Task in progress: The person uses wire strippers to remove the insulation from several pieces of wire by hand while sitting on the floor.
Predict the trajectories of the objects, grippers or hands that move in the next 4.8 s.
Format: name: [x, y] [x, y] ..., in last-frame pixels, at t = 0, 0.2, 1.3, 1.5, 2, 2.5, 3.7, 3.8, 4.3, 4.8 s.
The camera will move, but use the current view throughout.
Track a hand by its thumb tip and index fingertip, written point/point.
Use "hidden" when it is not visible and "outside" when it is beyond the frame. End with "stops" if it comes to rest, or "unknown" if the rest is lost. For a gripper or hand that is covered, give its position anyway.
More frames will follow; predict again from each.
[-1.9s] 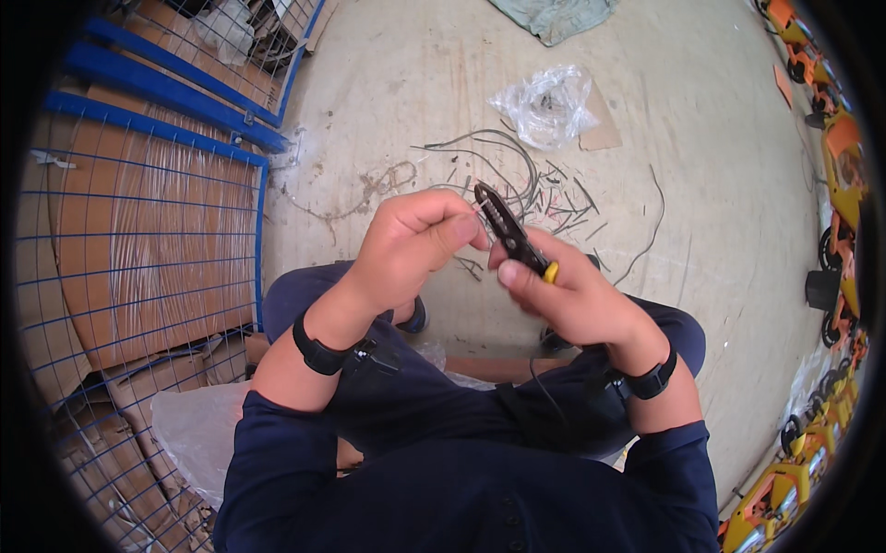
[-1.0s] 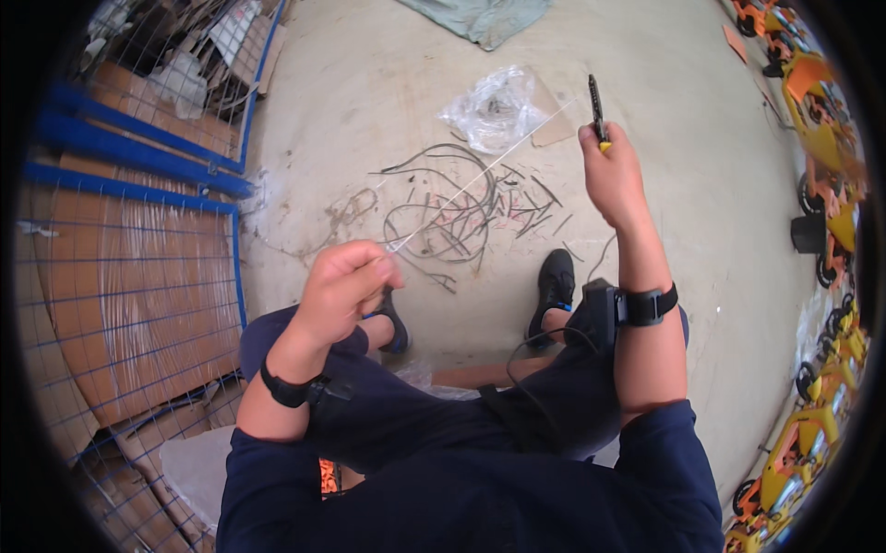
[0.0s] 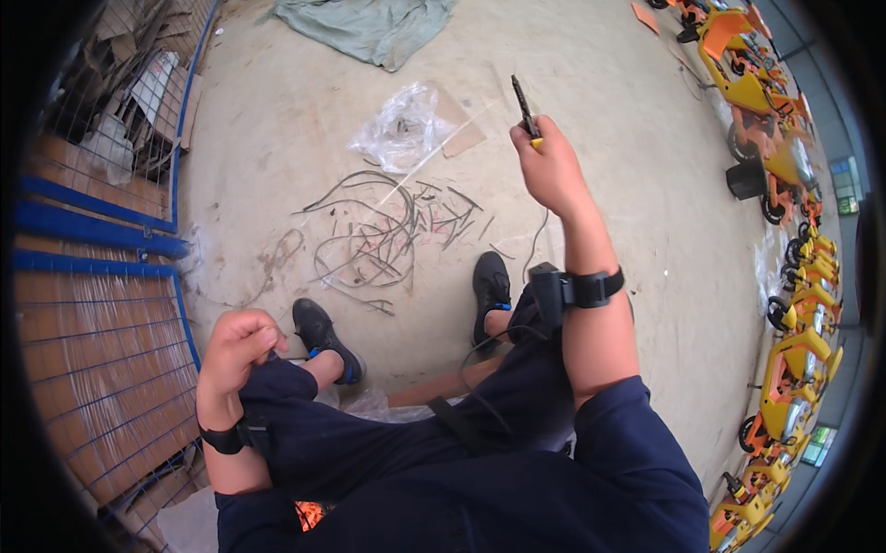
yellow-handled wire strippers: [530, 123] [476, 163] [379, 278] [379, 277] [378, 277] [377, 274] [532, 110] [530, 123] [440, 183] [373, 257]
thin wire piece: [426, 156] [417, 164] [325, 249] [325, 248] [331, 246] [329, 246] [317, 246] [318, 247] [316, 232] [293, 200]
left hand: [275, 331]/[279, 340] [304, 325]/[296, 301] [317, 252]/[333, 262] [317, 252]/[334, 262] [324, 252]/[339, 260] [321, 250]/[337, 257] [308, 252]/[325, 266] [312, 254]/[328, 267] [304, 249]/[324, 261] [283, 207]/[314, 212]
right hand: [511, 132]/[524, 132] [466, 175]/[476, 173] [366, 303]/[365, 295] [365, 302]/[366, 294] [364, 301]/[363, 294] [366, 300]/[365, 292] [503, 109]/[507, 130] [503, 119]/[503, 138] [439, 180]/[410, 183] [353, 303]/[351, 276]

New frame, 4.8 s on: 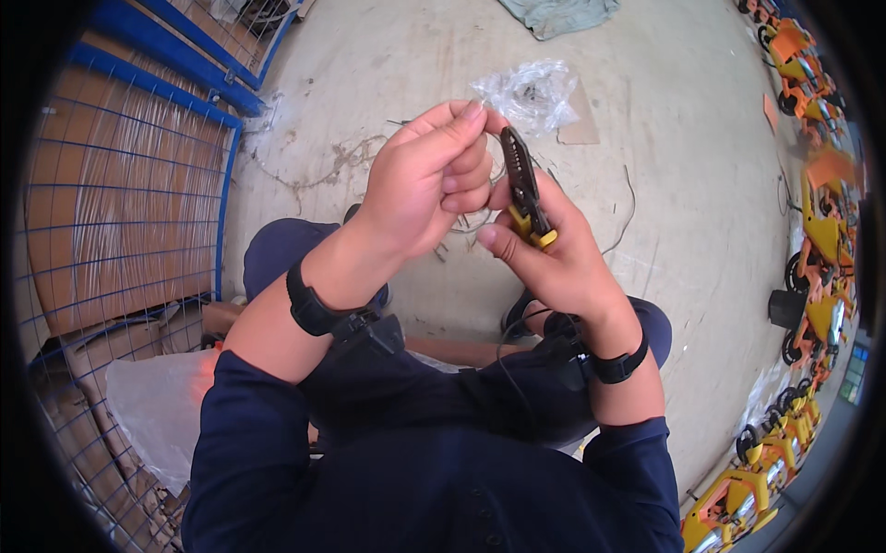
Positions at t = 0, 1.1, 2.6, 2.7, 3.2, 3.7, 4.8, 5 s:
yellow-handled wire strippers: [527, 202] [727, 205] [522, 227] [513, 231] [510, 220] [509, 219] [511, 216] [522, 202]
thin red wire piece: hidden hidden [495, 149] [499, 151] [495, 161] [493, 163] [492, 167] [488, 161]
left hand: [466, 103]/[498, 126] [506, 249]/[523, 243] [467, 154]/[475, 157] [469, 159]/[477, 160] [469, 170]/[476, 171] [471, 170]/[472, 176] [473, 180]/[479, 189] [477, 175]/[487, 194]
right hand: [482, 236]/[493, 208] [737, 181]/[735, 173] [514, 236]/[494, 221] [498, 243]/[481, 226] [490, 233]/[478, 220] [492, 230]/[479, 222] [490, 229]/[496, 223] [500, 219]/[512, 208]

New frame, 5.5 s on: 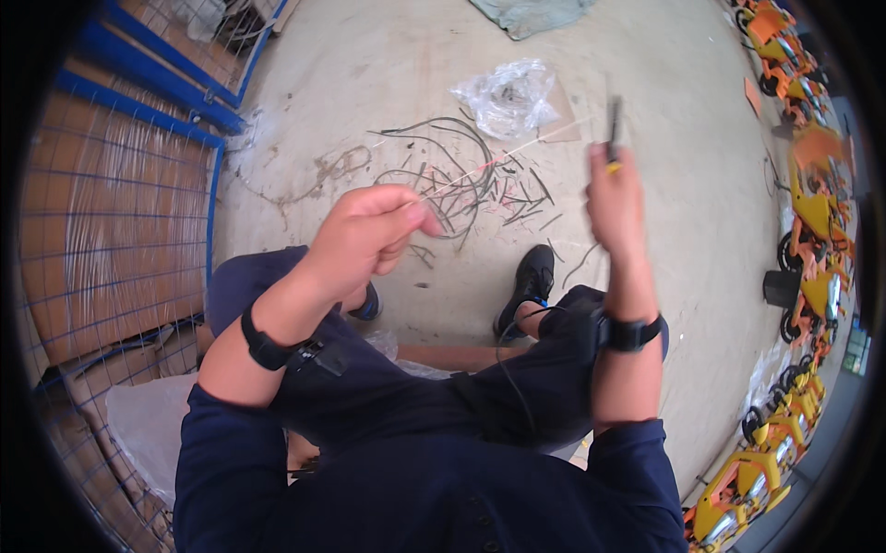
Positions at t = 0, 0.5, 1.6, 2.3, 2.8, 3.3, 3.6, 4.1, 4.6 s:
yellow-handled wire strippers: [612, 152] [605, 206] [620, 229] [495, 240] [497, 226] [485, 240] [483, 239] [483, 240] [546, 181]
thin red wire piece: [491, 165] [337, 154] hidden hidden hidden hidden hidden hidden hidden
thin red wire piece: hidden hidden hidden [436, 174] [454, 184] [454, 195] [451, 193] [452, 192] [472, 170]
left hand: [414, 205]/[424, 229] [316, 160]/[332, 174] [203, 122]/[221, 115] [415, 177]/[428, 189] [428, 197]/[435, 208] [442, 202]/[445, 219] [441, 201]/[448, 217] [441, 199]/[445, 216] [426, 203]/[432, 220]
right hand: [579, 149]/[585, 160] [602, 212]/[593, 187] [612, 248]/[601, 221] [490, 249]/[469, 238] [490, 238]/[466, 227] [473, 258]/[461, 238] [472, 255]/[456, 232] [471, 258]/[460, 238] [527, 193]/[530, 179]

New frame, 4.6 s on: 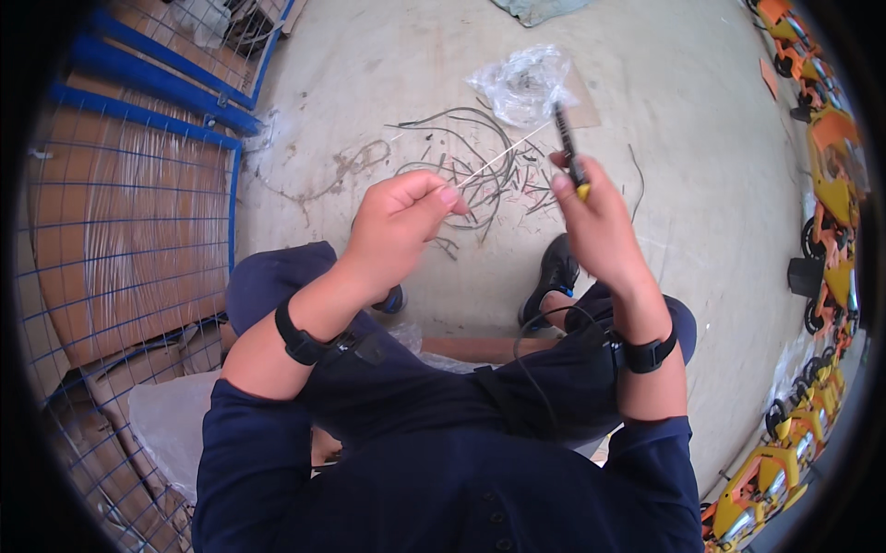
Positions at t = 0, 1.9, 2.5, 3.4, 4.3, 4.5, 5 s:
yellow-handled wire strippers: [574, 167] [521, 192] [465, 257] [541, 194] [570, 150] [572, 161] [552, 200]
thin red wire piece: [498, 156] [496, 184] [427, 29] [495, 161] [487, 146] [477, 150] [477, 163]
left hand: [452, 191]/[459, 208] [476, 207]/[483, 181] [414, 39]/[429, 36] [464, 192]/[471, 186] [420, 182]/[430, 206] [396, 184]/[405, 210] [413, 207]/[417, 201]
right hand: [555, 180]/[557, 166] [508, 209]/[510, 185] [457, 284]/[444, 274] [528, 205]/[527, 177] [565, 164]/[575, 145] [569, 174]/[577, 157] [536, 219]/[527, 214]

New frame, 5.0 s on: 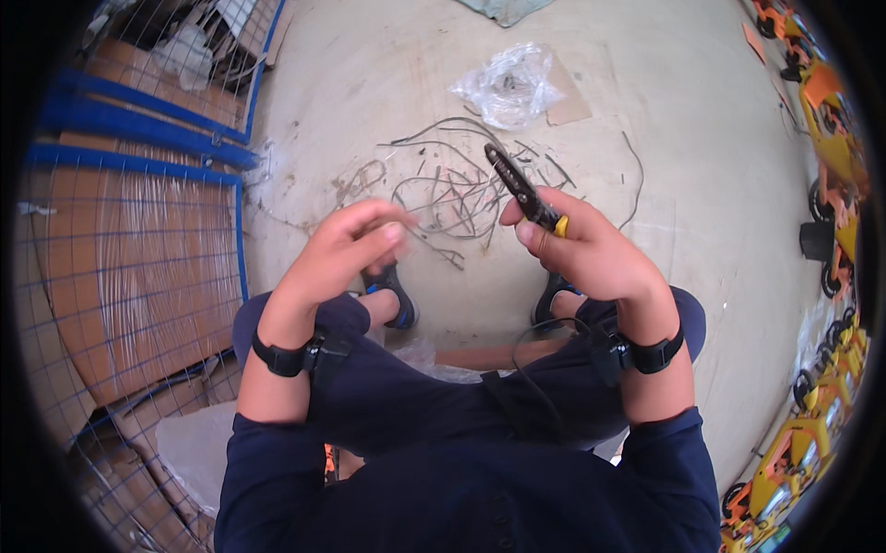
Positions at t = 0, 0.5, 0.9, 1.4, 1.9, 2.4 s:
yellow-handled wire strippers: [536, 206] [501, 208] [490, 244] [623, 157] [520, 187] [507, 188]
thin red wire piece: [455, 180] [456, 194] [444, 208] [427, 190] [461, 221] [459, 222]
left hand: [399, 230]/[404, 223] [445, 221]/[439, 213] [420, 200]/[426, 209] [408, 190]/[413, 188] [448, 222]/[447, 220] [446, 229]/[447, 227]
right hand: [521, 228]/[513, 223] [530, 223]/[506, 187] [487, 266]/[477, 217] [587, 166]/[572, 161] [476, 224]/[480, 202] [475, 228]/[468, 208]

